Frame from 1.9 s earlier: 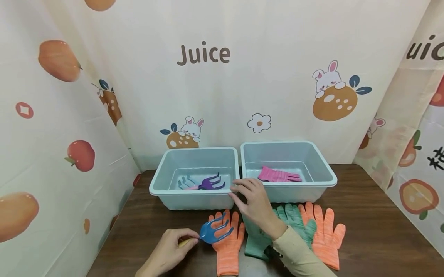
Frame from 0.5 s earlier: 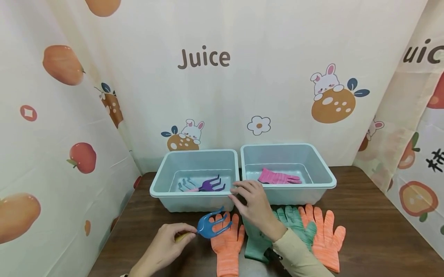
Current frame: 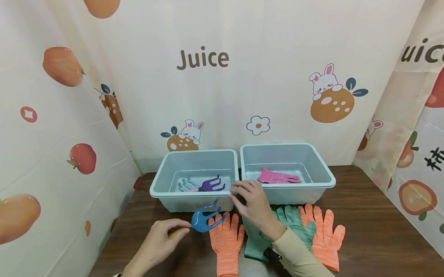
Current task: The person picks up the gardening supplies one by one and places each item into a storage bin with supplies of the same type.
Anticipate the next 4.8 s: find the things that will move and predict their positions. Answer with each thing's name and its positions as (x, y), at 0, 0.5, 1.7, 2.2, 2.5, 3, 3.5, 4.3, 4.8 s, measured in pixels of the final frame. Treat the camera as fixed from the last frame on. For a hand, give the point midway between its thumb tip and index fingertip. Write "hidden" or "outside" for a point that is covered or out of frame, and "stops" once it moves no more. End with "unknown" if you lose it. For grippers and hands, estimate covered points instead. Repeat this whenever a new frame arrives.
blue hand rake with wooden handle: (200, 221) (199, 219) (197, 212) (197, 206) (196, 203) (197, 195) (195, 192) (196, 187) (195, 183)
left hand: (190, 231) (189, 229) (186, 220) (187, 215) (187, 213) (185, 206) (184, 202) (184, 196) (184, 192)

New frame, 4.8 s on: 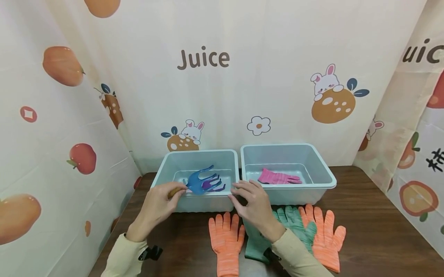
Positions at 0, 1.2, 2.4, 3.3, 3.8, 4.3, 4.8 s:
blue hand rake with wooden handle: (196, 183) (201, 175) (204, 173) (207, 182) (208, 187) stops
left hand: (184, 192) (191, 183) (197, 177) (197, 178) (200, 175) (199, 175) (200, 182)

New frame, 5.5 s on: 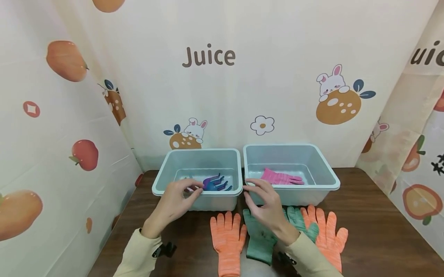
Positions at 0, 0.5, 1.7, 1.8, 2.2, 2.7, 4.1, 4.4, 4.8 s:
left hand: (203, 192) (201, 196) (205, 213) (206, 214) (207, 218) (211, 223) (223, 236) stops
right hand: (245, 192) (250, 196) (261, 203) (262, 203) (264, 203) (269, 202) (287, 194) (295, 190) (299, 189)

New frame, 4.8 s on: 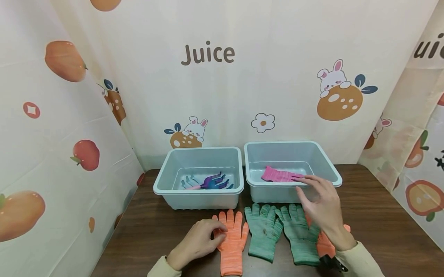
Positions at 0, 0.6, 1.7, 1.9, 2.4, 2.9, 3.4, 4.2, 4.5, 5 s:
orange gardening glove: (232, 242) (232, 242) (233, 242) (233, 242) (235, 242) (236, 237) (237, 235) (239, 231) stops
left hand: (226, 237) (227, 241) (228, 242) (228, 242) (229, 240) (228, 235) (230, 232) (230, 228) (231, 227) (232, 225)
right hand: (300, 186) (318, 182) (319, 184) stops

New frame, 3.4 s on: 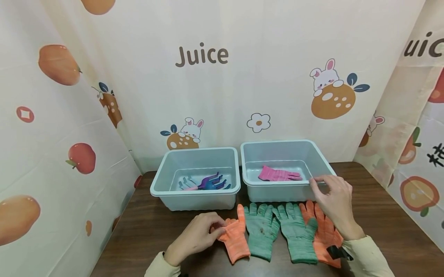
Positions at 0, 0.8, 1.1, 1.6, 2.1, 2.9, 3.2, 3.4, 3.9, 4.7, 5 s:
orange gardening glove: (234, 235) (236, 230) (237, 230) (238, 228) (243, 223) (250, 217) (251, 215) (253, 212) (256, 204) (260, 194) (265, 191)
left hand: (227, 232) (227, 228) (228, 227) (229, 225) (232, 221) (239, 216) (240, 214) (242, 210) (243, 204) (248, 195) (253, 190)

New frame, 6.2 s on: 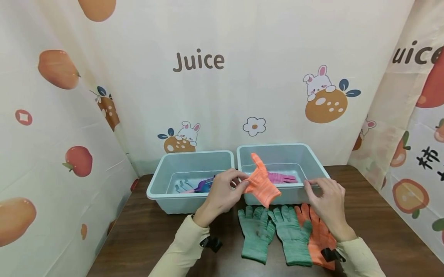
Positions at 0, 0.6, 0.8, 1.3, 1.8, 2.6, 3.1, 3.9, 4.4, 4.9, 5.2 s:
orange gardening glove: (262, 183) (263, 177) (263, 177) (265, 172) (265, 167) (264, 166) (266, 166) (265, 165) (267, 166) (269, 167) (263, 180)
left hand: (250, 183) (252, 176) (253, 175) (255, 172) (255, 166) (256, 166) (258, 163) (260, 163) (262, 163) stops

